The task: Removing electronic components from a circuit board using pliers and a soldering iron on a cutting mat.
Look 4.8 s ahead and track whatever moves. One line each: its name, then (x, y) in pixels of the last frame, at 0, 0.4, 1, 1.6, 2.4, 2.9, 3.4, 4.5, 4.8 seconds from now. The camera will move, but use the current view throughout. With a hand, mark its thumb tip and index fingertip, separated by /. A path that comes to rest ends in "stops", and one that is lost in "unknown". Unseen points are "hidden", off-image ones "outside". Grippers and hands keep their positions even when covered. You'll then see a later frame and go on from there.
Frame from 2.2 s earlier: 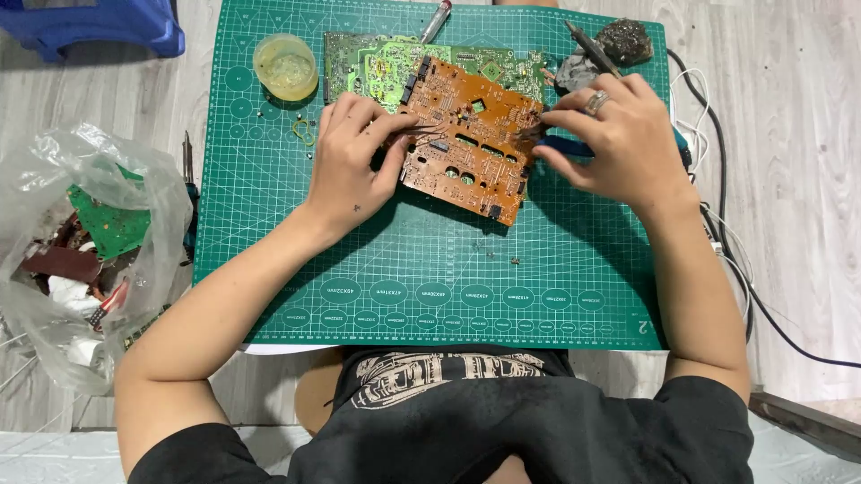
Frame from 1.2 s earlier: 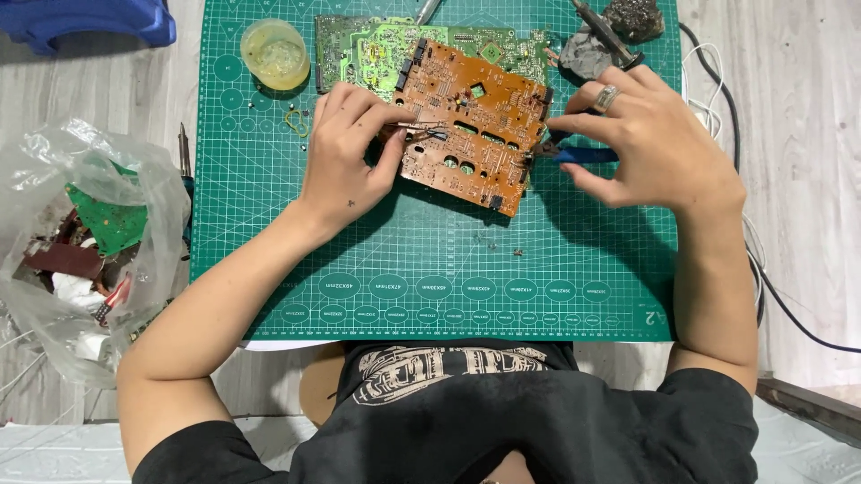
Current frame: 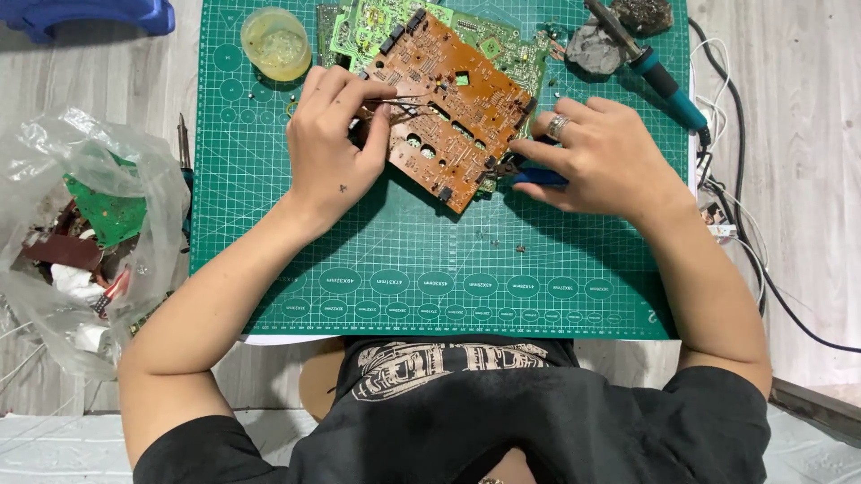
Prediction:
blue-handled cutting pliers: (527, 172) (526, 173) (531, 168) (518, 168) (499, 168) (517, 162) (514, 146) (502, 123) (472, 146)
metal tweezers: (396, 102) (394, 102) (396, 104) (395, 103) (389, 106) (392, 107) (395, 113) (397, 135) (397, 135)
left hand: (381, 105)/(391, 97) (377, 105)/(387, 97) (380, 106)/(387, 96) (384, 102)/(391, 94) (383, 103)/(390, 95) (383, 105)/(390, 97) (390, 111)/(397, 103) (448, 179)/(456, 167) (460, 207)/(484, 213)
right hand: (517, 173)/(516, 140) (522, 179)/(531, 153) (524, 172)/(519, 138) (529, 151)/(529, 154) (526, 165)/(501, 155) (533, 171)/(550, 152) (528, 156)/(539, 132) (523, 166)/(496, 130) (492, 191)/(464, 149)

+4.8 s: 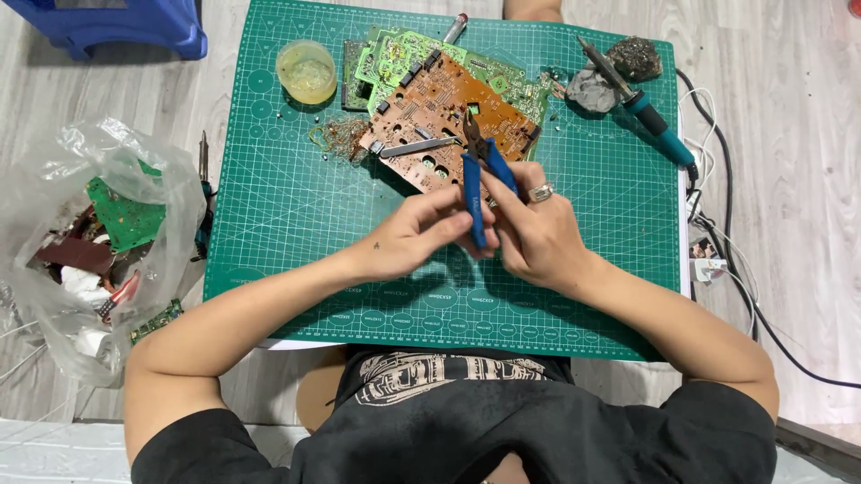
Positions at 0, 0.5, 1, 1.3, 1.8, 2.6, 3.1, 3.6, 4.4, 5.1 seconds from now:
orange circuit board: (449, 133) (449, 133) (449, 133) (449, 133) (449, 133) (449, 133) (449, 133) (463, 136) stops
blue-handled cutting pliers: (480, 164) (480, 169) (487, 206) (486, 211) (485, 211) (485, 155) (513, 150) (543, 178) (533, 131) hidden
left hand: (469, 216)/(490, 223) (456, 203)/(480, 213) (482, 250)/(453, 257) (483, 263)/(443, 258) (486, 255)/(433, 258) (469, 205)/(477, 197) (457, 227)/(495, 182) (392, 147)/(418, 131) (420, 161)/(421, 128) (428, 170)/(423, 123)
right hand: (498, 206)/(474, 167) (506, 194)/(502, 166) (476, 252)/(508, 249) (476, 258)/(521, 245) (470, 253)/(528, 241) (488, 208)/(492, 165) (495, 213)/(544, 124) (574, 187)/(530, 137) (536, 169)/(520, 152) (545, 166)/(531, 153)

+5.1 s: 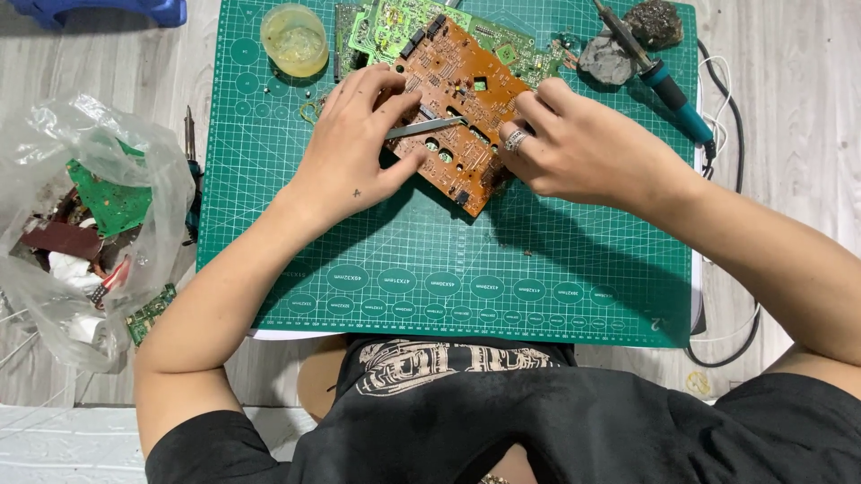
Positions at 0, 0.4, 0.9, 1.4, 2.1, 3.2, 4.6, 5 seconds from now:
blue-handled cutting pliers: hidden hidden (535, 186) (534, 198) (543, 201) (567, 167) (578, 165) (591, 166)
left hand: (423, 147)/(416, 93) (423, 188)/(415, 73) (420, 189)/(405, 62) (433, 192)/(406, 69) (443, 189)/(406, 71) (439, 179)/(418, 89) (439, 164)/(419, 89) (436, 164)/(419, 90)
right hand: (550, 142)/(535, 127) (552, 145)/(519, 131) (548, 160)/(520, 145) (544, 195)/(538, 160) (546, 211)/(547, 167) (576, 171)/(560, 132) (557, 182)/(558, 178) (557, 177)/(597, 169)

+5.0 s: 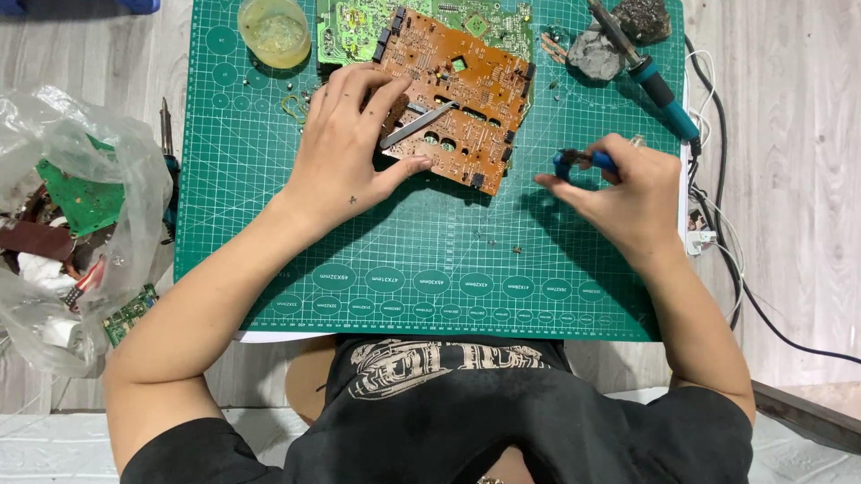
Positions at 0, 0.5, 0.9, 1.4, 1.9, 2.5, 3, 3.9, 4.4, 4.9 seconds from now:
blue-handled cutting pliers: (579, 161) (547, 161) (542, 157) (545, 155) (544, 152) (531, 176) (529, 182) (544, 166) stops
right hand: (544, 172)/(584, 165) (564, 169)/(560, 137) (562, 154)/(532, 122) (550, 145)/(523, 121) (567, 129)/(520, 113) (540, 186)/(533, 128) (529, 194)/(534, 139) (550, 168)/(544, 122) (552, 150)/(539, 118) (544, 162)/(552, 120)

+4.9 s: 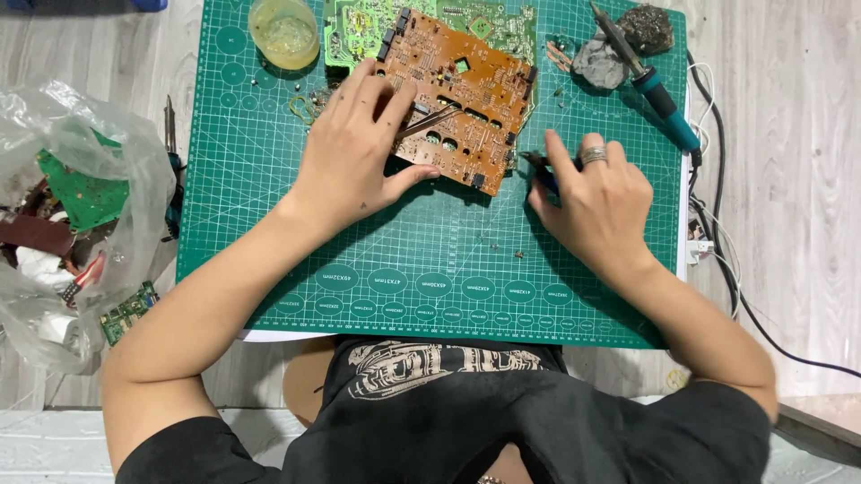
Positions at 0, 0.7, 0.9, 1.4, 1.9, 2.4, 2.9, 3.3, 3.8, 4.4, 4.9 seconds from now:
left hand: (433, 162)/(415, 82) (590, 419)/(645, 437) (511, 435)/(571, 450) (448, 162)/(445, 157) (449, 150)/(437, 165) (450, 157)/(438, 172) (451, 162)/(439, 171) (416, 114)/(428, 122) (365, 78)/(363, 73) (368, 83)/(372, 67) (377, 96)/(379, 64)
right hand: (544, 168)/(553, 126) (532, 178)/(551, 140) (532, 180)/(552, 143) (513, 149)/(516, 155) (508, 146)/(509, 147) (500, 149)/(512, 157) (502, 154)/(507, 154) (528, 164)/(571, 166) (547, 194)/(562, 144) (563, 197)/(518, 174) (566, 186)/(515, 165)

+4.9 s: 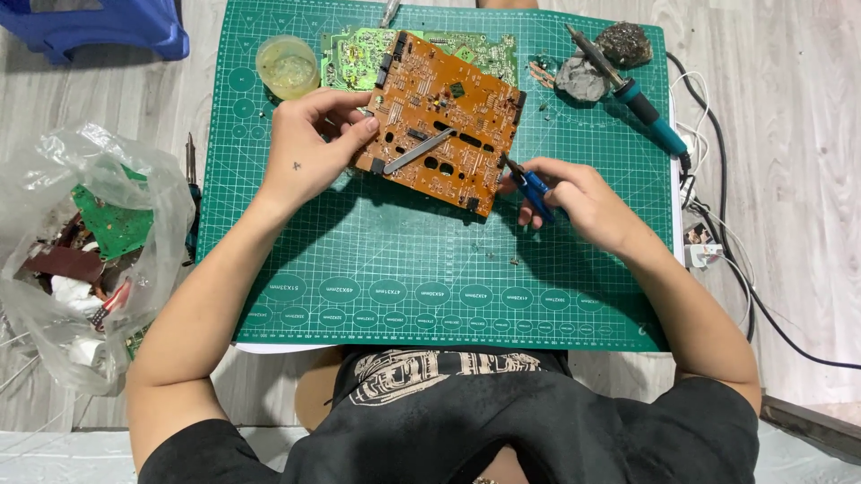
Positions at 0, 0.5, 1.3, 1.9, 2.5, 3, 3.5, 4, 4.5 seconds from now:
orange circuit board: (441, 124) (455, 135) (458, 139) (461, 140) (458, 143) (459, 144) (461, 144) (464, 129) (442, 134)
blue-handled cutting pliers: (530, 186) (558, 151) (553, 166) (548, 167) (551, 169) (547, 167) (556, 151) (559, 153) (550, 177)
left hand: (373, 128)/(373, 100) (373, 122)/(371, 94) (380, 110)/(391, 101) (394, 121)/(403, 90) (394, 159)/(404, 97) (383, 161)/(403, 78) (389, 150)/(413, 85) (403, 158)/(399, 95) (391, 161)/(374, 82)
right hand: (555, 199)/(506, 182) (575, 171)/(539, 143) (569, 186)/(544, 150) (562, 184)/(538, 148) (563, 185)/(538, 149) (561, 186)/(536, 150) (576, 164)/(547, 138) (579, 165)/(545, 119) (543, 183)/(545, 170)

